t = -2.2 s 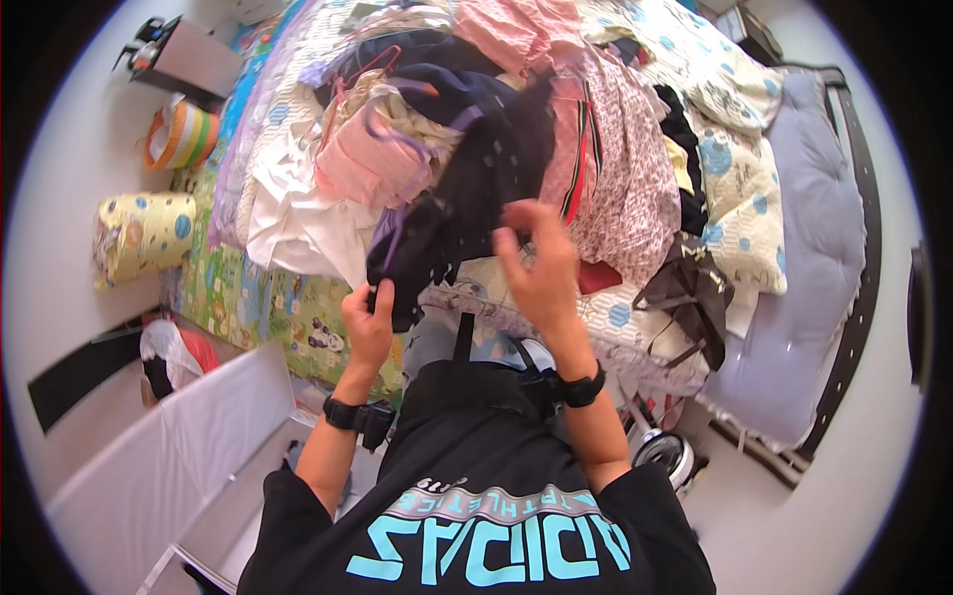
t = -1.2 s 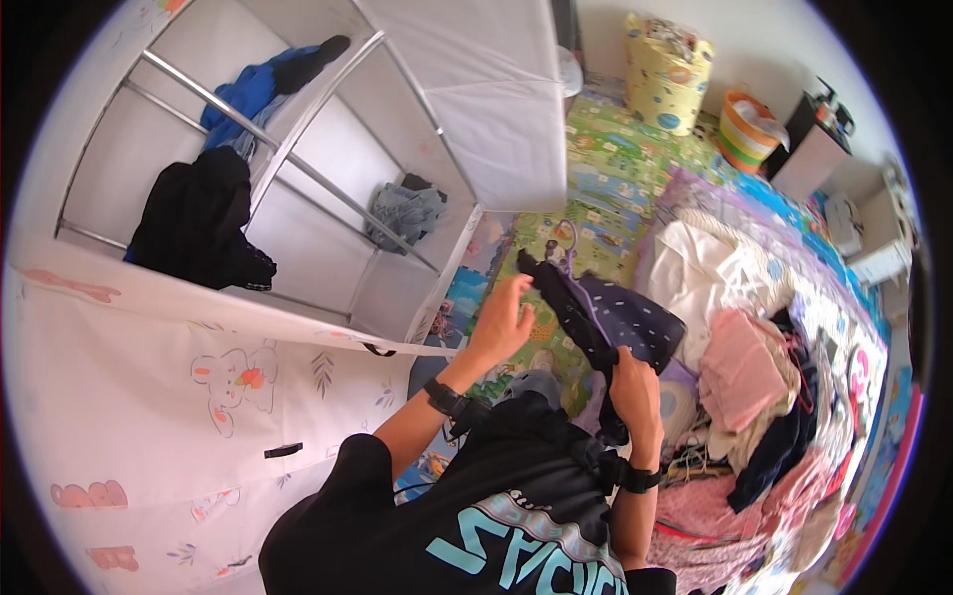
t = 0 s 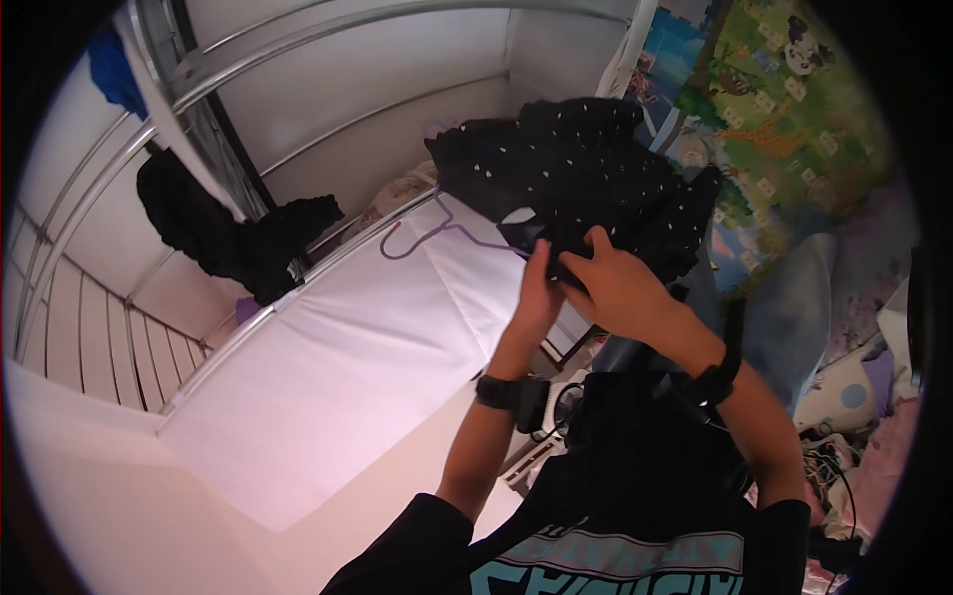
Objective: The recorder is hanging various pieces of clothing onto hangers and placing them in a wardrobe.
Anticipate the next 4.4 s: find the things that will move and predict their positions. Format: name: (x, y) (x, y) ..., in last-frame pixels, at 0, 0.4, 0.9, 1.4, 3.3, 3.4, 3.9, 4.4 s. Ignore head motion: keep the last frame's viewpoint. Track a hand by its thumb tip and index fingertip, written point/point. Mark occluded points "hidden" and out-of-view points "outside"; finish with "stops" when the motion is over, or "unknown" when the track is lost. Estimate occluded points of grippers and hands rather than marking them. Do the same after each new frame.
black dotted garment on purple hanger: (573, 176) (465, 147) (429, 132) (434, 146) (425, 145) (427, 144) (407, 161) (386, 155)
left hand: (532, 238)/(570, 230) (412, 196)/(441, 186) (335, 213)/(348, 181) (376, 203)/(397, 180) (389, 210)/(406, 197) (386, 212)/(403, 199) (357, 219)/(377, 193) (327, 197)/(348, 175)
right hand: (573, 289)/(570, 260) (438, 229)/(434, 210) (352, 206)/(352, 194) (368, 215)/(381, 212) (378, 241)/(385, 224) (399, 252)/(403, 230) (402, 255)/(398, 233) (381, 228)/(374, 209)

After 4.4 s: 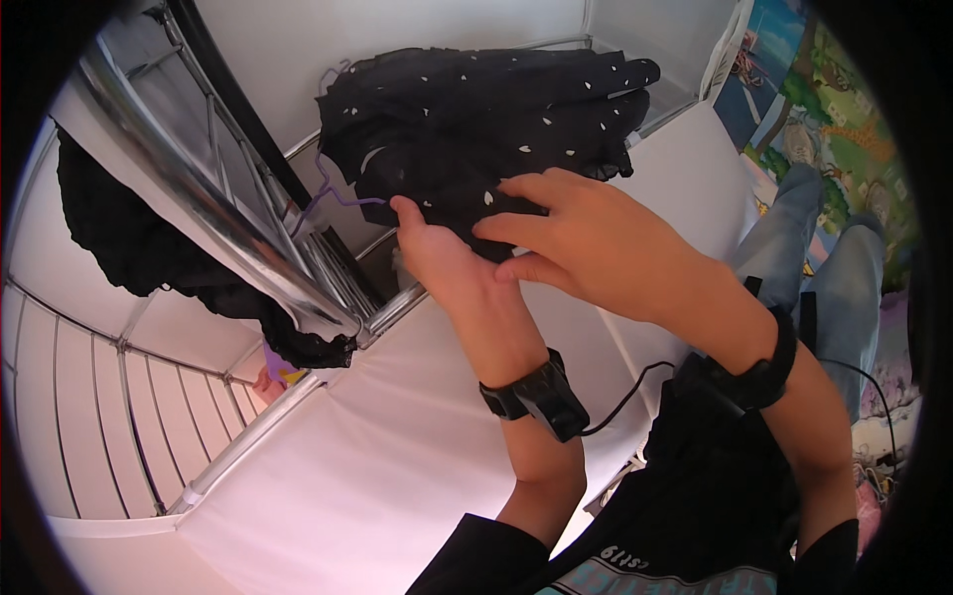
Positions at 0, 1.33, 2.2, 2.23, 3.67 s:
black dotted garment on purple hanger: (476, 126) (530, 95) stops
left hand: (387, 200)/(422, 158) (803, 305)/(792, 315) (829, 248)/(821, 241) (832, 252)/(824, 242) (789, 309)/(814, 298)

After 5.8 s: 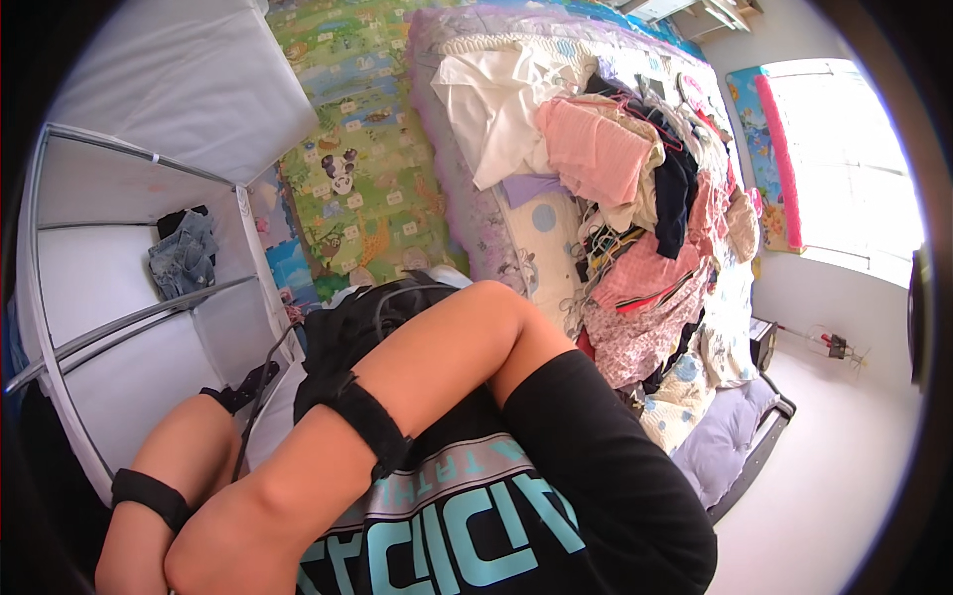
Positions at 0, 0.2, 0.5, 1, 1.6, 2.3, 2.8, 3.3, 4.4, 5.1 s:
white earbud case: hidden hidden (270, 234) (305, 220) (356, 203) (353, 189) (330, 175) (363, 204) (367, 189) (366, 164)
right hand: outside/(240, 583) (221, 556)/(214, 530) (241, 289)/(254, 289) (364, 204)/(360, 200) (368, 208)/(375, 218) (366, 209)/(377, 198) (377, 177)/(381, 166) (396, 167)/(384, 160) (401, 190)/(392, 186) (380, 169)/(380, 157)

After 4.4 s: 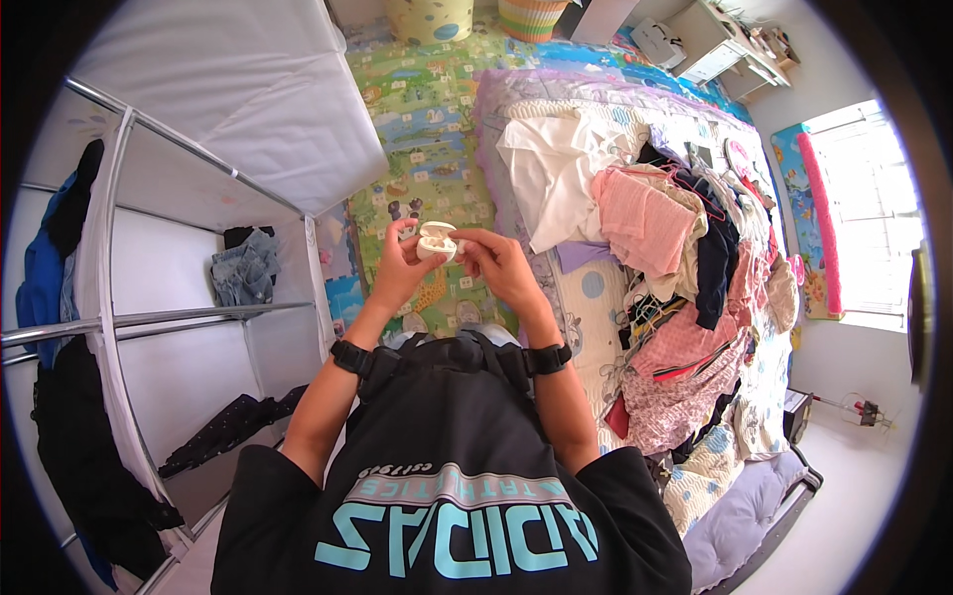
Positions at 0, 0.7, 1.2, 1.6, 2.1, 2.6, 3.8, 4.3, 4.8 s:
white earbud case: (435, 242) (438, 221) (438, 225) (388, 291) hidden hidden hidden hidden hidden
pink knit garment: (642, 220) (642, 220) (642, 220) (642, 220) (642, 220) (642, 220) (637, 219) (605, 205) (595, 231)
pink plastic hanger: hidden hidden hidden hidden hidden hidden (663, 185) (657, 188) (637, 208)
left hand: (444, 256)/(417, 223) (455, 234)/(424, 207) (447, 233)/(434, 212) (389, 276)/(391, 283) (401, 371)/(402, 373) (393, 343)/(398, 348) (390, 306)/(391, 318) (569, 191)/(563, 205) (606, 221)/(601, 225)
right hand: (466, 248)/(458, 243) (450, 228)/(451, 216) (475, 217)/(479, 216) (532, 320)/(532, 324) (564, 372)/(560, 371) (550, 371)/(543, 375) (662, 251)/(677, 254) (597, 221)/(594, 225) (626, 270)/(614, 272)

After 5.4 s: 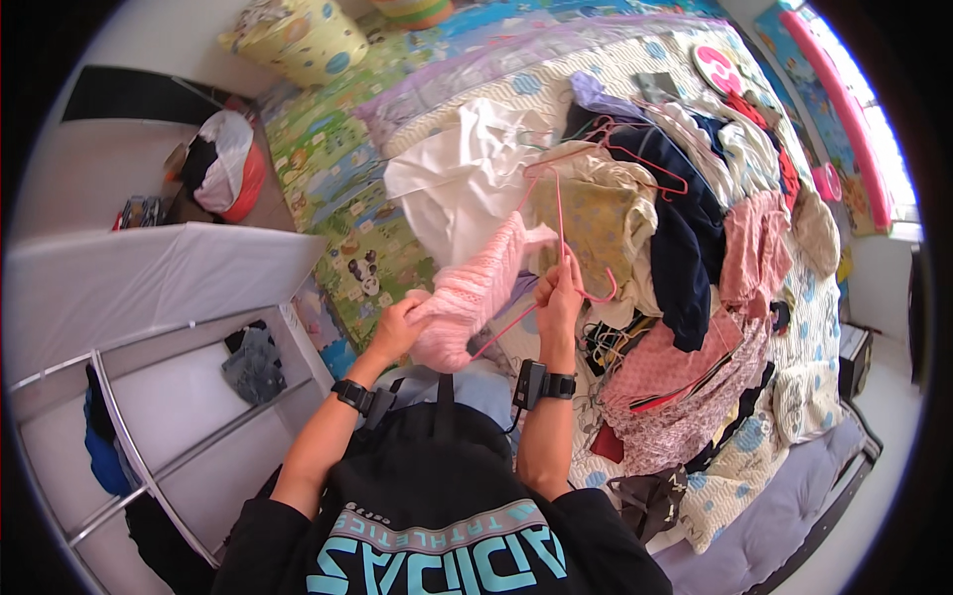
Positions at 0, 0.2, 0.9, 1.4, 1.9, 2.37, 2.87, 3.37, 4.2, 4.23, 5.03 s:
pink knit garment: (471, 295) (444, 302) (391, 293) (338, 396) (285, 356) (242, 373) (145, 422) (261, 372) (203, 301) (203, 298) (205, 393)
pink plastic hanger: (561, 260) (530, 247) (427, 284) (450, 288) (298, 311) (298, 306) (358, 324) (191, 298) (227, 165) (227, 163) (241, 245)
left hand: (432, 315)/(426, 305) (385, 322)/(384, 326) (365, 339)/(365, 311) (264, 453)/(264, 402) (229, 405)/(235, 393) (195, 387)/(204, 373) (122, 545)/(104, 501) (245, 435)/(250, 411) (150, 335)/(160, 328) (154, 342)/(164, 335) (191, 432)/(184, 426)
right hand: (568, 258)/(561, 246) (532, 249)/(521, 238) (406, 424)/(380, 391) (437, 347)/(437, 328) (286, 384)/(274, 368) (292, 355)/(309, 355) (313, 305)/(317, 308) (201, 360)/(200, 350) (181, 230)/(198, 228) (180, 225)/(198, 224) (222, 228)/(223, 232)

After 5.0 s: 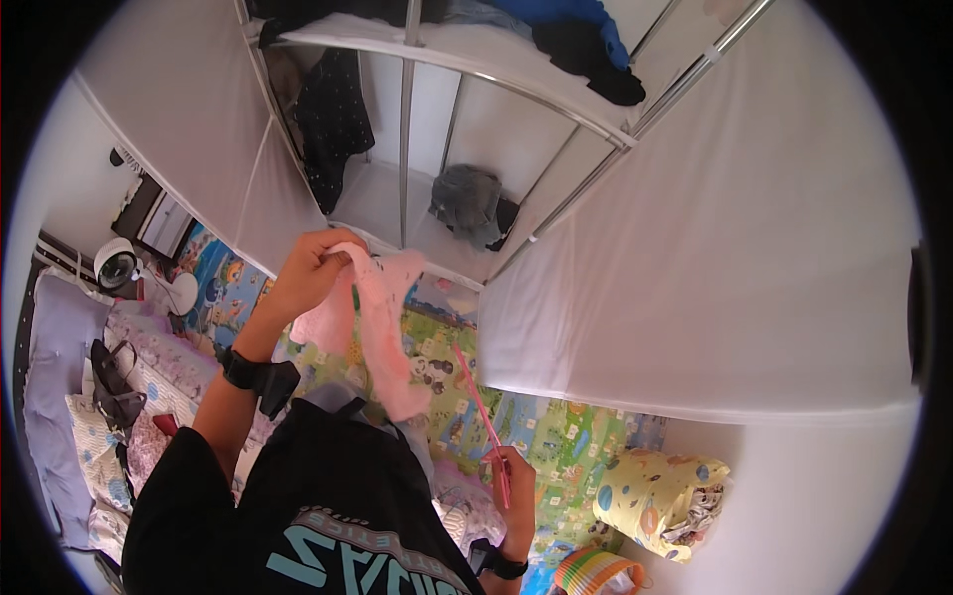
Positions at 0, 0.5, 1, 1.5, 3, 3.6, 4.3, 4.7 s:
pink knit garment: (365, 315) (294, 299) (281, 297) (301, 312) (309, 339) (319, 342) (362, 381) (387, 381)
pink plastic hanger: (485, 424) (391, 368) (407, 383) (432, 385) (423, 379) (401, 370) (412, 387) (410, 404)
left hand: (342, 255)/(356, 251) (301, 246)/(310, 237) (276, 233)/(279, 221) (304, 271)/(306, 259) (296, 301)/(294, 289) (274, 299)/(270, 291) (309, 325)/(311, 306) (327, 340)/(340, 335)
right hand: (490, 465)/(488, 459) (425, 400)/(419, 393) (441, 409)/(433, 407) (471, 416)/(458, 426) (479, 409)/(462, 425) (438, 390)/(428, 399) (437, 410)/(432, 412) (416, 424)/(416, 423)

